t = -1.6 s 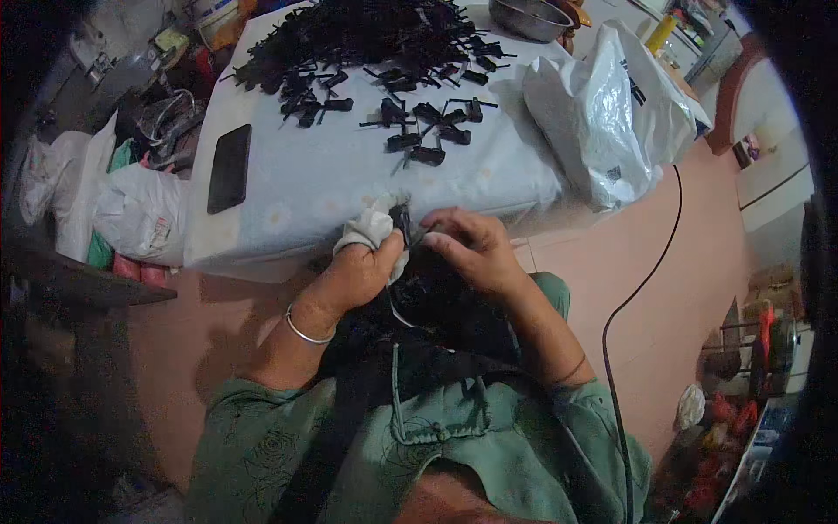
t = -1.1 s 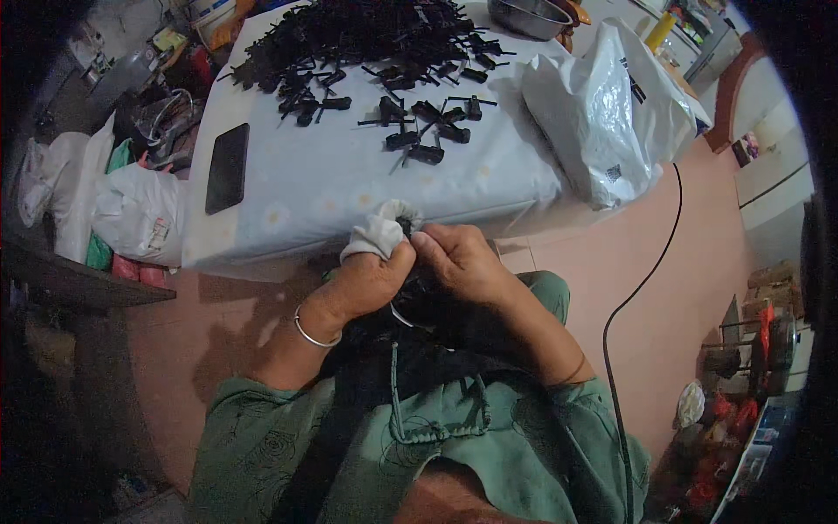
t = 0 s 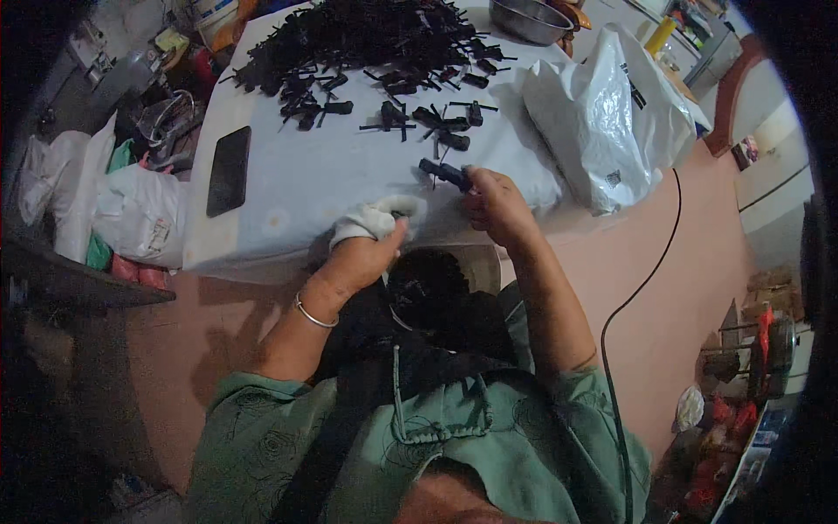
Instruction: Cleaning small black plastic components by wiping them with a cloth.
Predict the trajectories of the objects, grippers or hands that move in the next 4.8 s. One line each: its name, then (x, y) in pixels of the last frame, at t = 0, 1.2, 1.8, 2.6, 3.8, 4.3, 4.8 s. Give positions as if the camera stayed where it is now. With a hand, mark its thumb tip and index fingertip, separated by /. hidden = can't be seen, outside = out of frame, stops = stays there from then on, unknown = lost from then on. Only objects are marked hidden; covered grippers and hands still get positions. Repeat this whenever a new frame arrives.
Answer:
white cloth: (372, 220) (374, 237) (372, 246) (372, 233) (385, 247) stops
black plastic component: (453, 176) (416, 230) (411, 234) (400, 222) (414, 246) (410, 249) (407, 239)
left hand: (402, 218)/(406, 214) (417, 248)/(418, 229) (411, 246)/(412, 227) (400, 231)/(405, 211) (417, 266)/(425, 236) (409, 254)/(423, 230) (406, 253)/(417, 238)
right hand: (464, 173)/(466, 189) (430, 225)/(437, 240) (418, 234)/(411, 255) (433, 246)/(431, 240) (419, 251)/(423, 258) (420, 255)/(422, 260) (409, 252)/(414, 266)

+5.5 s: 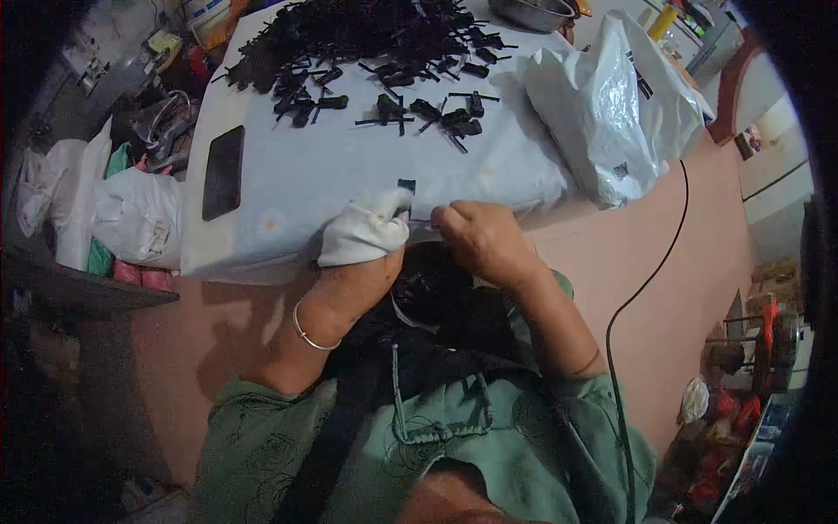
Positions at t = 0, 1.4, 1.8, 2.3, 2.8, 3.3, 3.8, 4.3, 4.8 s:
white cloth: (363, 231) (372, 235) (381, 240) (388, 245) (387, 240) (390, 241) (372, 229) (376, 248) (374, 249)
black plastic component: (405, 198) (411, 229) (414, 229) (416, 232) hidden hidden hidden hidden hidden
black plastic component: (465, 127) (465, 127) (465, 127) (465, 127) (467, 127) (414, 200) (420, 222) (415, 238) (416, 234)
black plastic component: (454, 117) (454, 117) (454, 117) (454, 117) (454, 117) (433, 157) (434, 176) stops
left hand: (404, 224)/(408, 210) (422, 237)/(420, 210) (416, 244)/(419, 217) (417, 249)/(426, 227) (429, 248)/(430, 225) (389, 201)/(402, 201) (411, 226)/(412, 211) (414, 240)/(415, 218) (413, 242)/(414, 218)
right hand: (452, 228)/(448, 221) (431, 238)/(426, 248) (440, 247)/(442, 244) (422, 244)/(430, 254) (466, 149)/(476, 148) (446, 222)/(452, 215) (423, 226)/(440, 220) (418, 231)/(416, 248) (419, 235)/(418, 255)

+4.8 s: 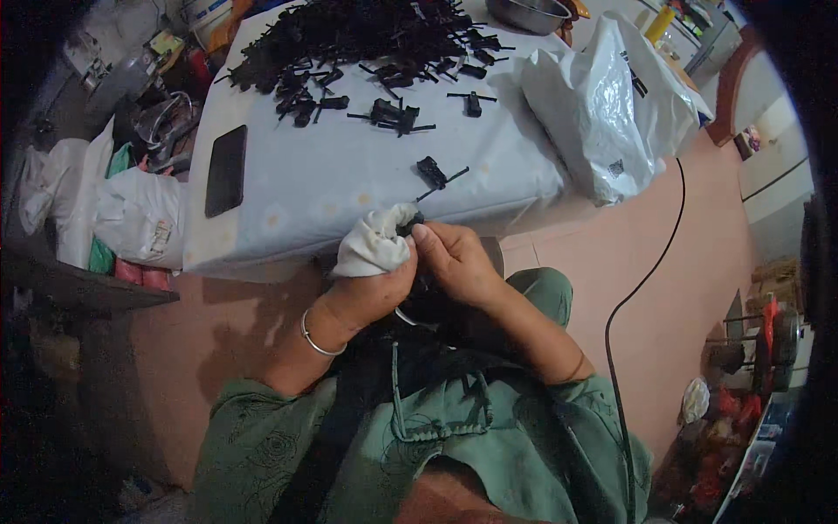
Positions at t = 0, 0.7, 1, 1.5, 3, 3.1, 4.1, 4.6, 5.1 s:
white cloth: (373, 244) (371, 238) (366, 227) (380, 236) (371, 228) (368, 226) (377, 236) (368, 225) (379, 231)
black plastic component: (431, 173) (431, 173) (431, 173) (431, 173) (429, 199) (419, 204) (416, 226) (405, 215) (411, 222)
left hand: (411, 237)/(412, 213) (391, 220)/(404, 217) (393, 225)/(406, 217) (410, 250)/(422, 231) (413, 217)/(422, 204) (412, 218)/(413, 202) (417, 240)/(418, 219) (416, 230)/(408, 204) (413, 237)/(419, 208)
right hand: (417, 230)/(416, 250) (429, 262)/(429, 246) (443, 261)/(438, 247) (426, 250)/(437, 253) (463, 237)/(462, 228) (456, 246)/(454, 234) (426, 234)/(431, 246) (428, 233)/(424, 242) (426, 246)/(426, 247)

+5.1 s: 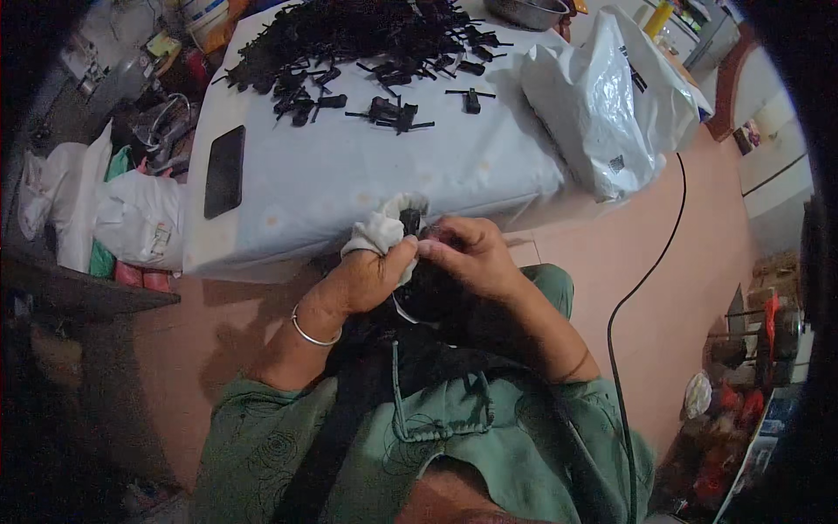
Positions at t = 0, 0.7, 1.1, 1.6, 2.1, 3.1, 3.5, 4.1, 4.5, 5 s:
white cloth: (378, 231) (374, 227) (370, 221) (360, 217) (369, 231) (387, 164) (375, 211) (377, 252) (349, 261) (376, 251)
black plastic component: (410, 221) (398, 209) (393, 203) (384, 200) (395, 210) hidden hidden hidden hidden hidden
black plastic component: (406, 117) (406, 117) (406, 117) (406, 117) (406, 117) (432, 173) (421, 208) (430, 237) (395, 251) (414, 255)
left hand: (413, 236)/(418, 207) (398, 226)/(404, 201) (399, 227)/(401, 210) (391, 220)/(397, 202) (399, 242)/(402, 224) (421, 172)/(424, 159) (426, 232)/(438, 198) (433, 261)/(426, 227) (407, 268)/(398, 232) (407, 264)/(414, 226)
right hand: (425, 246)/(426, 246) (406, 217)/(413, 230) (404, 214)/(416, 238) (405, 210)/(418, 238) (402, 218)/(407, 241) (440, 203)/(440, 191) (435, 226)/(444, 212) (443, 250)/(453, 255) (431, 257)/(434, 259) (428, 276)/(434, 257)

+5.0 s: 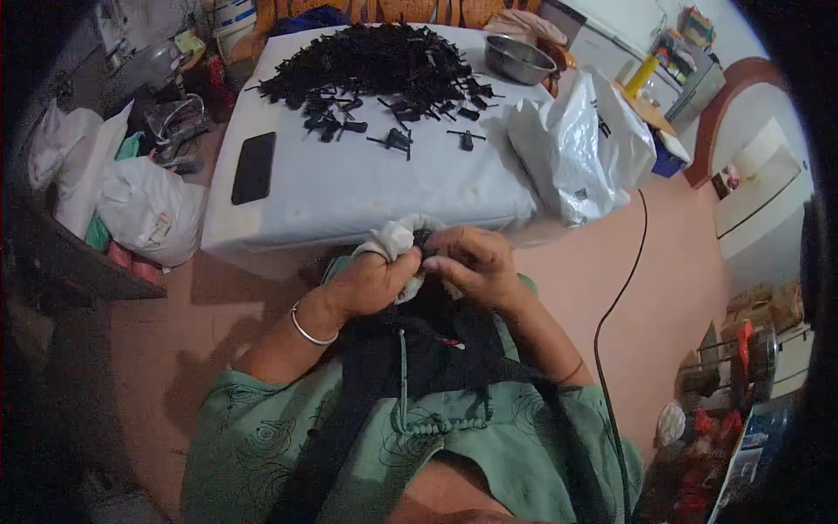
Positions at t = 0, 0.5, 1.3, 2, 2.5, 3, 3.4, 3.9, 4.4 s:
white cloth: (392, 240) (401, 222) (396, 225) (405, 209) (395, 195) (392, 207) (383, 191) (393, 195) (385, 213)
black plastic component: (423, 241) (433, 210) (423, 202) hidden hidden hidden hidden hidden hidden
black plastic component: (466, 140) (466, 140) (466, 140) (440, 172) (424, 186) (421, 191) (405, 181) (419, 189) (417, 204)
left hand: (416, 250)/(422, 224) (430, 231)/(435, 209) (423, 230)/(426, 213) (407, 184)/(420, 190) (421, 198)/(425, 189) (421, 207)/(417, 189) (407, 192)/(408, 179) (421, 201)/(426, 188) (418, 215)/(420, 197)
right hand: (432, 259)/(437, 245) (441, 225)/(447, 235) (425, 217)/(428, 239) (449, 182)/(450, 164) (427, 193)/(438, 194) (423, 198)/(421, 216) (430, 217)/(427, 217) (427, 202)/(433, 211) (423, 202)/(428, 219)

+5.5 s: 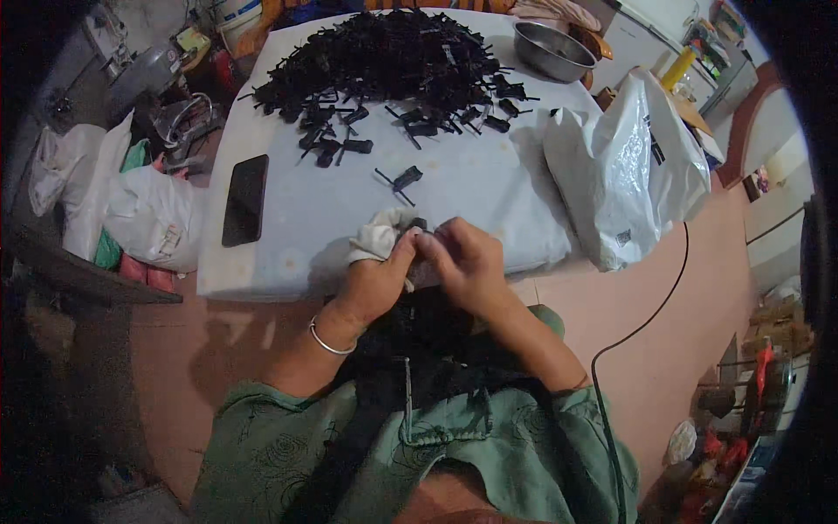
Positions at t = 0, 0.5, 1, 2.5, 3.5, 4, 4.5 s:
white cloth: (377, 238) (390, 252) (388, 263) (387, 251) (393, 272) (358, 217) (379, 241)
black plastic component: (418, 228) (426, 244) (429, 247) (416, 250) (422, 259) hidden hidden
black plastic component: (407, 177) (407, 177) (407, 177) (407, 177) (407, 177) (397, 189) (418, 234)
left hand: (413, 233)/(413, 218) (427, 250)/(430, 231) (424, 262)/(425, 247) (412, 261)/(424, 244) (424, 284)/(430, 262) (391, 215)/(391, 195) (418, 249)/(420, 226)
right hand: (422, 243)/(435, 244) (432, 245)/(448, 247) (431, 251)/(430, 269) (439, 274)/(446, 270) (435, 262)/(445, 279) (422, 221)/(422, 211) (432, 230)/(441, 243)

